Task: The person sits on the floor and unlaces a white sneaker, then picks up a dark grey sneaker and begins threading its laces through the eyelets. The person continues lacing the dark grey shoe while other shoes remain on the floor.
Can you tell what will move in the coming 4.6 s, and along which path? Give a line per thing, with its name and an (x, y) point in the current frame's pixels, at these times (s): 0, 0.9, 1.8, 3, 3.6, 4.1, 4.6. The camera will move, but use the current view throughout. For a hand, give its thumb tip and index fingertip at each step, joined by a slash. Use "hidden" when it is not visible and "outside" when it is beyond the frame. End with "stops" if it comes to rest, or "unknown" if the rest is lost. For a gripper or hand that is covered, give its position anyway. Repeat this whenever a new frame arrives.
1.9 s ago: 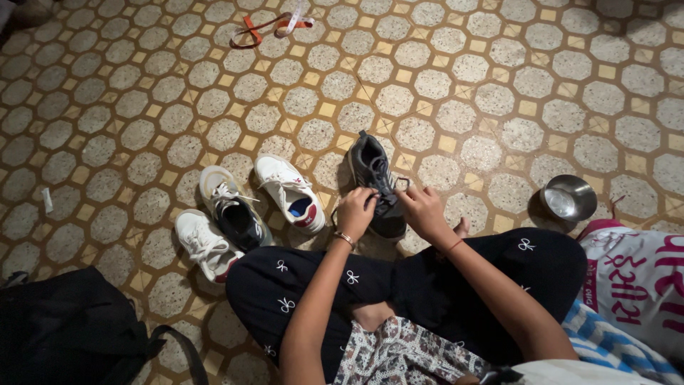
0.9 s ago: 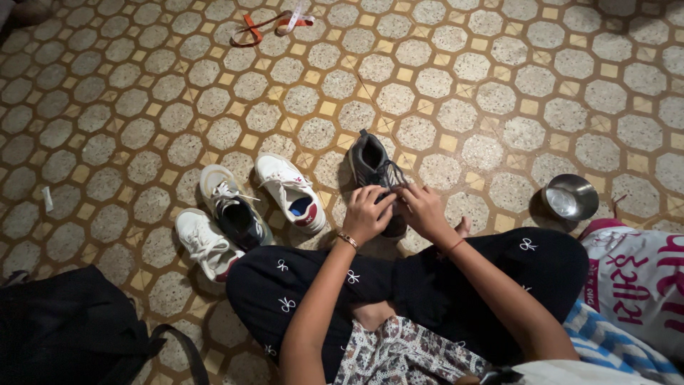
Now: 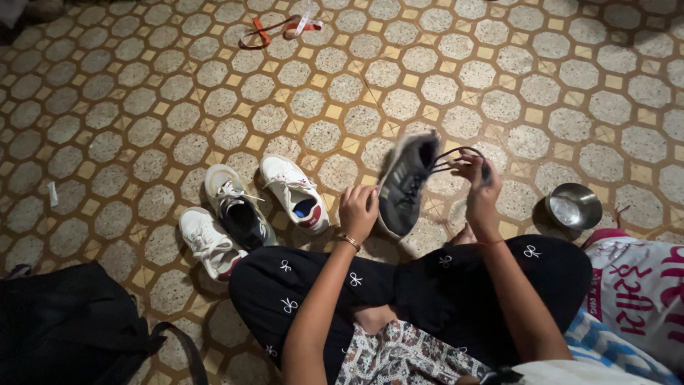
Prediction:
dark grey sneaker: (407, 184) (393, 184) (391, 203) (377, 206) stops
left hand: (375, 192)/(375, 188) (368, 190)/(361, 191) (390, 205)/(388, 194) (353, 181)/(359, 187) (339, 169)/(305, 156) (398, 219)/(399, 208) (398, 214)/(395, 209)
right hand: (478, 158)/(463, 154) (430, 171)/(413, 166) (446, 171)/(432, 171) (438, 171)/(416, 193) (444, 168)/(424, 191) (424, 179)/(412, 202) (430, 180)/(425, 189)

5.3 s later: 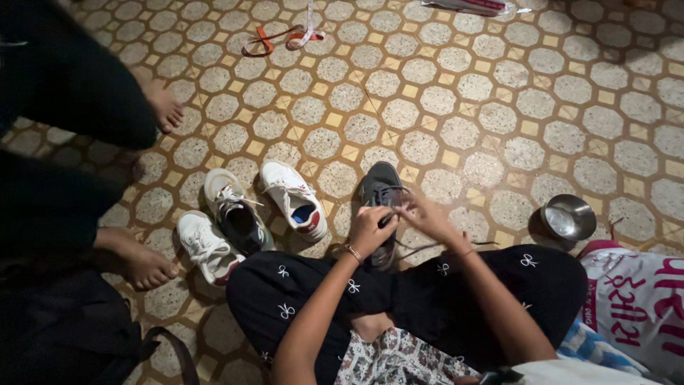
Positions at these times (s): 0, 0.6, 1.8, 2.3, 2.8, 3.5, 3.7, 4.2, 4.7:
dark grey sneaker: (381, 211) (375, 213) (378, 212) (385, 216) (388, 217) (390, 218) stops
left hand: (396, 219)/(393, 214) (343, 186)/(334, 174) (376, 220)/(378, 213) (383, 219)/(381, 215) (381, 221)/(381, 214) (384, 216)/(382, 213) (385, 224)/(383, 215) (388, 220)/(386, 217) (392, 223)/(386, 216)
right hand: (401, 207)/(402, 193) (388, 217)/(382, 204) (385, 221)/(386, 216) (387, 219)/(388, 217) (386, 216)/(392, 221) (383, 238)/(385, 230) (382, 233)/(386, 231) (380, 246)/(388, 248) (364, 283)/(369, 269)

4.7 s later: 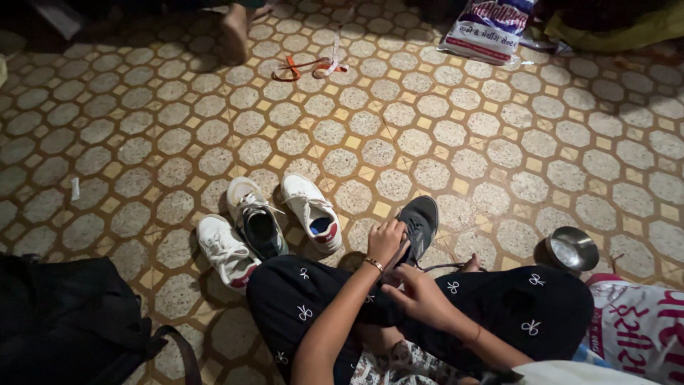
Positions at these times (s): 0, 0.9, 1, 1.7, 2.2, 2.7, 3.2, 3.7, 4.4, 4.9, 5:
dark grey sneaker: (409, 237) (406, 238) (408, 238) (406, 241) (398, 234) (401, 233) (400, 233) (400, 231) (397, 232) stops
left hand: (408, 240)/(402, 232) (403, 235)/(398, 231) (402, 235)/(398, 230) (389, 211)/(382, 214) (367, 204)/(372, 211) (325, 189)/(337, 187) (377, 216)/(366, 226) (401, 238)/(398, 231) (396, 235)/(403, 226) (403, 240)/(406, 228) (404, 240)/(404, 230)
right hand: (383, 289)/(388, 277) (418, 380)/(409, 371) (440, 329)/(433, 324) (415, 250)/(423, 234) (396, 249)/(412, 226) (403, 247)/(415, 227) (404, 249)/(411, 226) (402, 249)/(408, 226) (402, 252)/(404, 228) (408, 246)/(407, 228) (409, 245)/(407, 227)

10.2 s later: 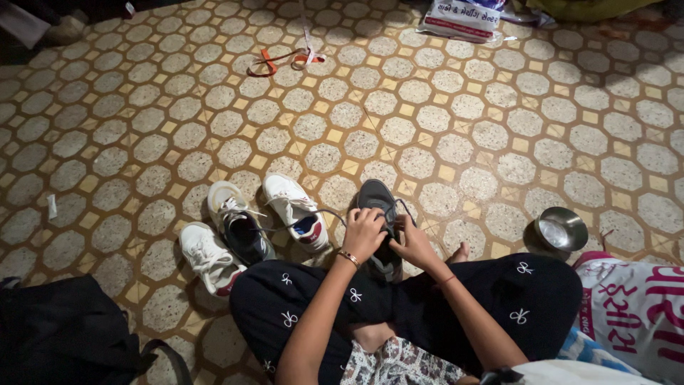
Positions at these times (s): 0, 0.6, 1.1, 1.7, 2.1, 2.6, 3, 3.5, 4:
left hand: (386, 235)/(383, 224) (380, 229)/(376, 225) (385, 236)/(382, 223) (375, 223)/(372, 217) (387, 235)/(386, 224) (379, 229)/(379, 222) (373, 220)/(372, 215) (390, 234)/(383, 227) (400, 245)/(394, 243)
right hand: (391, 241)/(398, 218) (391, 242)/(399, 217) (391, 241)/(398, 218) (390, 242)/(398, 221) (390, 241)/(398, 219) (391, 242)/(398, 222) (390, 241)/(399, 221) (392, 235)/(402, 226) (404, 232)/(411, 214)

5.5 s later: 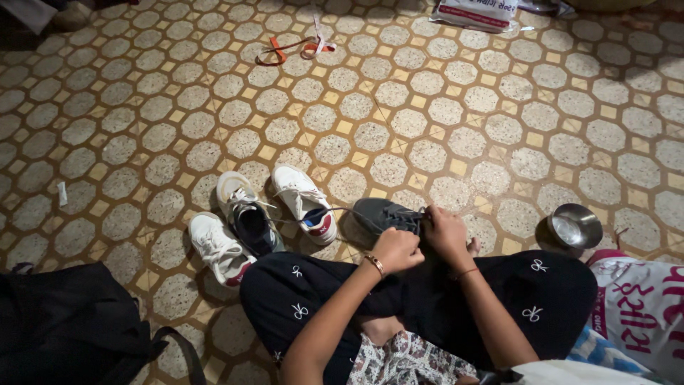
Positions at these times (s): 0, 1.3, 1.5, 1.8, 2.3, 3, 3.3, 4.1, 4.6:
left hand: (418, 253)/(408, 252) (416, 243)/(408, 240) (417, 246)/(409, 246) (413, 238)/(403, 237) (410, 237)/(400, 234) (409, 230)/(395, 237) (412, 229)/(396, 233) (417, 254)/(403, 256) (426, 257)/(416, 259)

